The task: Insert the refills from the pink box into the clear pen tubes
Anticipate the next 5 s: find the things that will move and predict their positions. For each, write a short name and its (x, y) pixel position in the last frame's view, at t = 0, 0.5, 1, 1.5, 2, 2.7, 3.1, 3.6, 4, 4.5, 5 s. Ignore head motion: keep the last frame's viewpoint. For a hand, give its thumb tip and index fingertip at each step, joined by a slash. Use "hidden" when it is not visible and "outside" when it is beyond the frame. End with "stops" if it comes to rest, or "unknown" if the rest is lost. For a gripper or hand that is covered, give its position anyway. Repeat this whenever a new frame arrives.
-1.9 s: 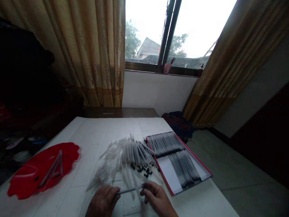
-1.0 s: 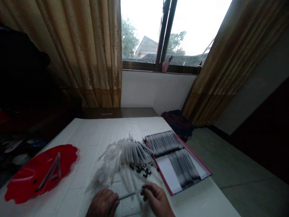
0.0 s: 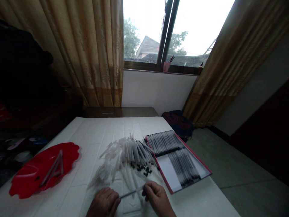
clear pen tube: (129, 193) (128, 195) (129, 194) (130, 193) (129, 194) (129, 194) (130, 191) (130, 190) (129, 188) (130, 188) (124, 180)
thin ink refill: hidden hidden hidden hidden hidden hidden hidden hidden (131, 187) (132, 187) (150, 167)
left hand: (119, 199)/(119, 202) (118, 199)/(117, 204) (118, 199)/(118, 204) (118, 199)/(117, 203) (118, 199)/(117, 204) (118, 199)/(117, 205) (119, 201)/(120, 195) (117, 197)/(117, 195) (115, 196)/(117, 195) (115, 197)/(117, 194) (113, 195)/(114, 188)
right hand: (144, 184)/(142, 193) (144, 188)/(141, 185) (143, 185)/(143, 188) (145, 185)/(142, 180) (143, 189)/(143, 187) (145, 189)/(144, 187) (146, 185)/(146, 183) (145, 184)/(146, 183) (152, 178)/(149, 174) (147, 180)/(143, 178) (163, 160)/(162, 161)

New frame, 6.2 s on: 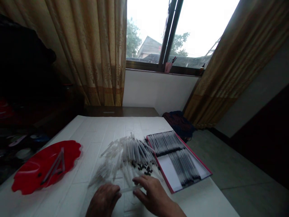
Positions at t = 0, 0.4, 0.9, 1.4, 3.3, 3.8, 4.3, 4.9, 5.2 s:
clear pen tube: (128, 190) (125, 199) hidden hidden hidden hidden hidden hidden hidden
clear pen tube: hidden hidden hidden hidden hidden (149, 168) (129, 192) (130, 189) (130, 189)
left hand: (119, 194)/(119, 190) (116, 199)/(115, 204) (92, 178)/(94, 175) (87, 179)/(93, 173) unknown
right hand: (135, 191)/(132, 183) (133, 201)/(134, 204) (151, 176)/(146, 175) (144, 179)/(139, 176) (186, 166)/(186, 163) (159, 175)/(154, 173) (137, 194)/(136, 190) (144, 182)/(144, 189) (144, 183)/(143, 182)

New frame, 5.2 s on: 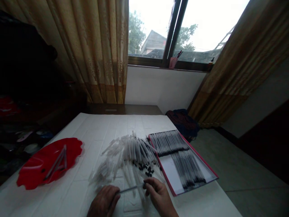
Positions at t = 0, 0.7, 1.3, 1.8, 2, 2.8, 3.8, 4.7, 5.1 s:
clear pen tube: (130, 189) (131, 189) (132, 187) (132, 187) (131, 188) (132, 187) (129, 185) (123, 181) (123, 181)
thin ink refill: hidden hidden hidden hidden hidden hidden (128, 185) (151, 166) (145, 149)
left hand: (118, 199)/(119, 193) (120, 200)/(120, 188) (117, 199)/(118, 189) (117, 199)/(119, 191) (118, 199)/(119, 188) (119, 199)/(120, 188) (117, 199)/(118, 189) (114, 193)/(114, 184) (113, 193)/(114, 184)
right hand: (145, 184)/(144, 183) (146, 182)/(145, 182) (148, 181)/(146, 179) (148, 181)/(146, 179) (149, 181)/(146, 180) (148, 181)/(146, 180) (155, 177)/(152, 171) (167, 161)/(168, 162) (154, 158)/(154, 159)

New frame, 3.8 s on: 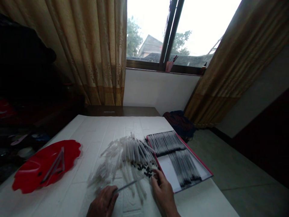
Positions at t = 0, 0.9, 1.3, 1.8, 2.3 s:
clear pen tube: (129, 185) (123, 182) (122, 182) (126, 182) (127, 198)
thin ink refill: (127, 186) (150, 165) (144, 149) hidden hidden
left hand: (116, 199)/(117, 189) (113, 194)/(114, 185) (113, 194)/(113, 185) (113, 197)/(114, 187) unknown
right hand: (153, 176)/(151, 171) (165, 160)/(165, 162) (152, 158)/(152, 159) (148, 167)/(147, 168) (139, 199)/(140, 209)

